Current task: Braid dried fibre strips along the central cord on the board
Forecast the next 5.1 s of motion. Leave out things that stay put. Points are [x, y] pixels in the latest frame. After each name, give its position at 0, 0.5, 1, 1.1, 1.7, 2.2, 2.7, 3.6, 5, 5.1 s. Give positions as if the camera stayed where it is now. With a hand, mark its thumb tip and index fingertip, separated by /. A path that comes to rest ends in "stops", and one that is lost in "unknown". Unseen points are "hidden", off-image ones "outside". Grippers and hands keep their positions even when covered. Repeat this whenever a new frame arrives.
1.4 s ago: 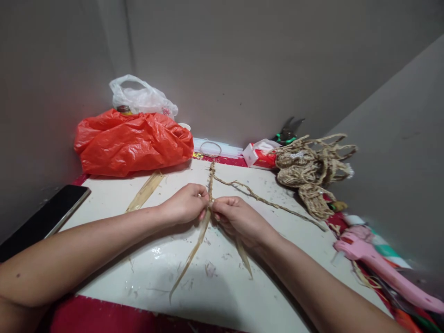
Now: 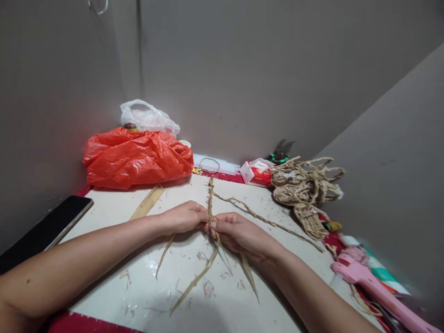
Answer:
braided fibre cord with loose strands: [211, 222] [208, 226] [207, 227] [206, 227] [205, 227] [207, 239] [200, 229] [208, 225] stops
left hand: [213, 221]/[210, 232] [209, 226]/[203, 231] [209, 224]/[207, 232] [209, 226]/[206, 233] [208, 228]/[201, 231] [214, 230]/[207, 236] [212, 233]/[201, 234] [206, 227]/[200, 231] stops
right hand: [208, 224]/[214, 235] [208, 235]/[210, 241] [207, 225]/[210, 233] [207, 226]/[207, 235] [205, 232]/[199, 248] [176, 278]/[181, 279] [199, 218]/[197, 235] [207, 226]/[215, 237] [207, 228]/[204, 237] [208, 228]/[202, 232]

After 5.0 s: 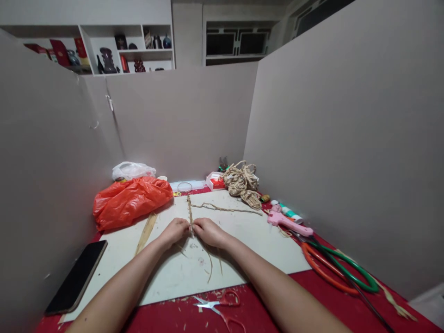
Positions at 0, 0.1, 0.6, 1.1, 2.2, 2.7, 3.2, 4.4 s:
left hand: [190, 226]/[188, 232] [191, 224]/[188, 231] [193, 226]/[192, 233] [194, 226]/[191, 230] [187, 227]/[187, 234] [202, 244]/[201, 244] [189, 223]/[190, 234] [172, 215]/[173, 220]
right hand: [193, 227]/[194, 234] [194, 227]/[192, 232] [198, 227]/[197, 235] [188, 255]/[194, 266] [189, 225]/[194, 231] [193, 231]/[199, 233] [190, 230]/[193, 232] [195, 223]/[198, 225]

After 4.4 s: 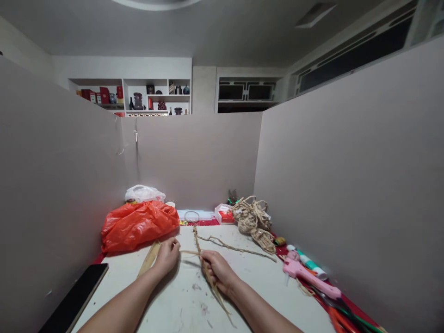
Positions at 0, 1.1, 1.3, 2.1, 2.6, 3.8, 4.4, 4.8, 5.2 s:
left hand: [177, 244]/[178, 250] [173, 238]/[174, 230] [175, 241]/[177, 232] [188, 247]/[192, 239] [191, 244]/[192, 240] unknown
right hand: [201, 257]/[204, 260] [202, 255]/[205, 258] [202, 255]/[206, 260] [203, 257]/[206, 261] [202, 256]/[206, 262] [197, 256]/[200, 263] [199, 254]/[198, 260] [201, 262]/[199, 276] [199, 257]/[201, 265]

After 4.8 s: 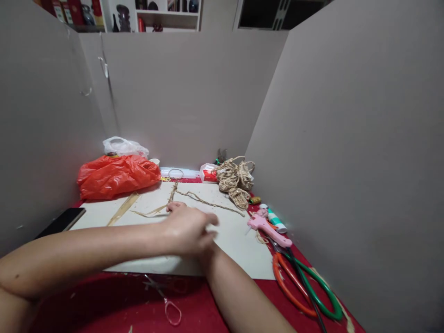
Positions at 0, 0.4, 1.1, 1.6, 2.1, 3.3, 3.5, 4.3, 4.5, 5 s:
braided fibre cord with loose strands: [171, 203] [166, 205] [164, 210] [164, 213] [162, 214] [162, 208] stops
flat dried husk strip: [123, 210] [123, 210] [123, 210] [123, 210] [123, 210] [123, 210] [123, 210] [132, 211] [133, 223] [139, 231]
right hand: [169, 211]/[165, 221] [164, 207]/[166, 214] [164, 212]/[165, 220] [166, 213]/[169, 221] [157, 229]/[158, 237] [159, 207]/[167, 218] [159, 210]/[165, 219] [158, 205]/[161, 215] stops

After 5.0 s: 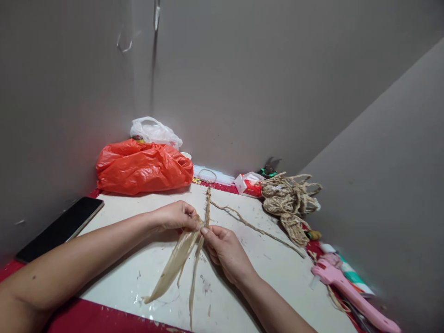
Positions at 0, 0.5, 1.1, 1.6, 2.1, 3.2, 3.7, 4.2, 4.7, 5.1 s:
flat dried husk strip: [176, 261] [186, 264] [182, 266] [203, 243] [159, 164] [182, 260] [174, 252] [170, 239] [169, 243] [172, 239]
left hand: [202, 230]/[196, 226] [200, 232]/[197, 233] [201, 233]/[195, 233] [207, 193]/[206, 199] [174, 181]/[171, 174] [204, 231]/[199, 225] [207, 226]/[198, 222] [206, 224]/[200, 219] [204, 224]/[199, 221] [204, 231]/[201, 227]

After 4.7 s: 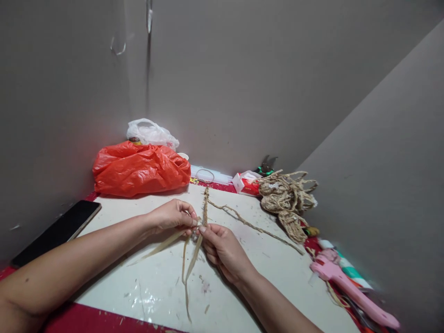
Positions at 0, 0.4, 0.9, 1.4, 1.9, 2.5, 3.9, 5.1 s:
flat dried husk strip: [165, 244] [169, 240] [170, 235] [178, 245] [178, 263] [186, 268] [166, 250] [158, 249]
left hand: [201, 224]/[196, 222] [200, 231]/[198, 228] [194, 206]/[191, 212] [202, 225]/[199, 216] [203, 231]/[197, 225] [207, 231]/[202, 230] [201, 234]/[200, 241] [199, 225]/[198, 233]

